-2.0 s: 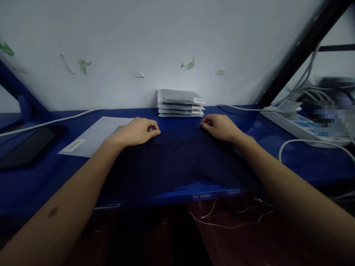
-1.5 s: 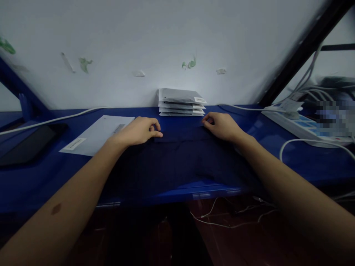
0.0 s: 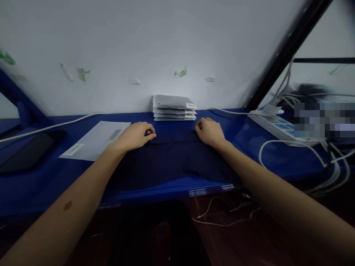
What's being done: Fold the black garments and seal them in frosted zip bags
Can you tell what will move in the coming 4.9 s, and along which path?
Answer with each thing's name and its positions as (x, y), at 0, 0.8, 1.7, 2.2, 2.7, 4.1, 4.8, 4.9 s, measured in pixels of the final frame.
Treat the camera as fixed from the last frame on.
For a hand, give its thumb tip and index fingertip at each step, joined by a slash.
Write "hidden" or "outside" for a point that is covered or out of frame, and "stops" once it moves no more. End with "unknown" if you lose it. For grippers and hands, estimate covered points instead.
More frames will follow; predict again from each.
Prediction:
dark navy garment: (171, 157) (169, 163) (165, 147) stops
left hand: (155, 134)/(154, 135) (118, 202)/(124, 187) (125, 143)/(125, 146) (124, 142)/(124, 141) (124, 142)/(123, 143) (126, 143)/(126, 146) stops
right hand: (198, 125)/(197, 127) (241, 184)/(230, 182) (205, 131)/(202, 129) (206, 131)/(204, 126) (204, 132)/(200, 128) (205, 133)/(202, 130) stops

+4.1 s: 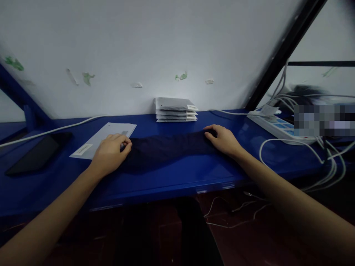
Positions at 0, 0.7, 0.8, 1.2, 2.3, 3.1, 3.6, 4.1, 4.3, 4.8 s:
dark navy garment: (169, 148) (168, 148) (169, 148) (168, 148) (188, 146) (163, 154) (179, 154) (185, 151) (185, 152) (184, 154)
left hand: (130, 144)/(129, 147) (130, 145)/(129, 148) (130, 145)/(129, 148) (128, 144)/(126, 148) (196, 174)/(191, 172) (196, 178)/(195, 179) (199, 184)/(198, 190) (198, 182)/(202, 181) (197, 182)/(202, 179) (133, 138)/(131, 137)
right hand: (206, 134)/(203, 130) (206, 134)/(203, 131) (206, 134)/(203, 131) (208, 128)/(205, 134) (221, 109)/(217, 108) (157, 143)/(150, 133) (171, 144)/(164, 137) (181, 132)/(179, 129) (175, 135)/(174, 133) (175, 136)/(176, 135)

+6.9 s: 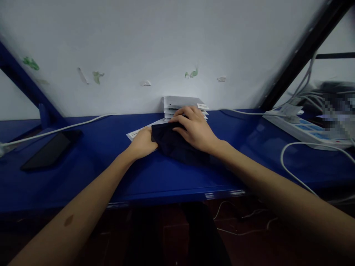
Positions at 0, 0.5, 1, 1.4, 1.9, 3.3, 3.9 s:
dark navy garment: (179, 144) (170, 152) (168, 144) (172, 148) (171, 144) (159, 148) (159, 142)
frosted zip bag: (145, 130) (155, 127) (158, 126) (163, 128) (161, 128) (155, 130) (158, 130)
left hand: (159, 141)/(162, 141) (157, 129)/(158, 131) (158, 133)/(160, 132) (160, 141)/(161, 143) (156, 143)/(152, 146) (152, 145)/(154, 143) (152, 144)/(144, 136)
right hand: (176, 129)/(170, 124) (164, 146)/(163, 146) (167, 133)/(164, 138) (170, 137)/(167, 141) (171, 131)/(167, 136) (159, 145)/(154, 149) (176, 138)/(170, 129)

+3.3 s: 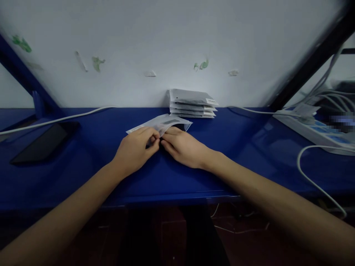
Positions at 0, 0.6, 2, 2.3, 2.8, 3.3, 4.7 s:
frosted zip bag: (161, 125) (163, 124) (166, 126) (166, 128) (179, 148) (175, 148) (125, 109)
left hand: (155, 141)/(158, 139) (155, 140)/(146, 131) (151, 134)/(153, 139) (153, 134)/(155, 140) (190, 156)/(188, 141) (192, 146)/(191, 132) (123, 115)/(119, 113)
right hand: (163, 142)/(157, 145) (181, 135)/(174, 125) (164, 134)/(161, 136) (185, 129)/(180, 130) (207, 128)/(206, 130) stops

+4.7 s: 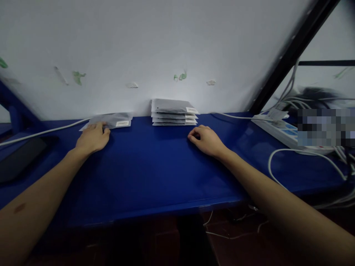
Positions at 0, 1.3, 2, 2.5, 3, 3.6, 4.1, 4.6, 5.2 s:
frosted zip bag: (174, 106) (166, 112) (165, 154) (164, 165) (168, 164) (163, 159) stops
left hand: (108, 127)/(105, 125) (140, 128)/(139, 128) (154, 145)/(160, 131) (177, 162)/(177, 148) (174, 155)/(175, 145) (168, 149)/(169, 140) (166, 145)/(168, 139) (166, 145)/(168, 136) (168, 145)/(166, 133)
right hand: (190, 137)/(189, 140) (182, 128)/(178, 125) (181, 125)/(181, 130) (178, 133)/(181, 139) (180, 144)/(184, 149) (188, 153)/(192, 158) (173, 134)/(175, 136) (171, 136)/(172, 138) (169, 138)/(176, 144)

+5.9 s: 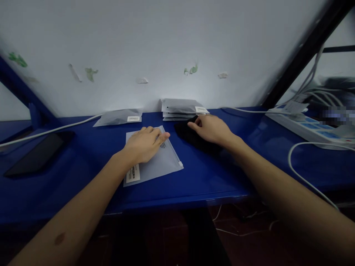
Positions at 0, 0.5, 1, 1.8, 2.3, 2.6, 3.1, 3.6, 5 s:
frosted zip bag: (152, 157) (136, 156) (135, 158) (94, 156) stops
black garment: (199, 138) (188, 142) (188, 143) (186, 132) (178, 134) (176, 135) (177, 135) (177, 136) (176, 133)
left hand: (167, 133)/(160, 142) (160, 128)/(155, 133) (167, 130)/(164, 130) (161, 130)/(156, 138) (149, 132)/(144, 131) (149, 132)/(144, 129) (147, 131)/(143, 129) (142, 130)/(144, 129) (135, 123)/(137, 121)
right hand: (189, 123)/(195, 127) (175, 135)/(187, 138) (181, 139)/(179, 133) (215, 96)/(207, 103) (216, 120)/(218, 119) (208, 123)/(207, 126) (208, 125)/(209, 128) (214, 122)/(208, 119) (221, 113)/(220, 112)

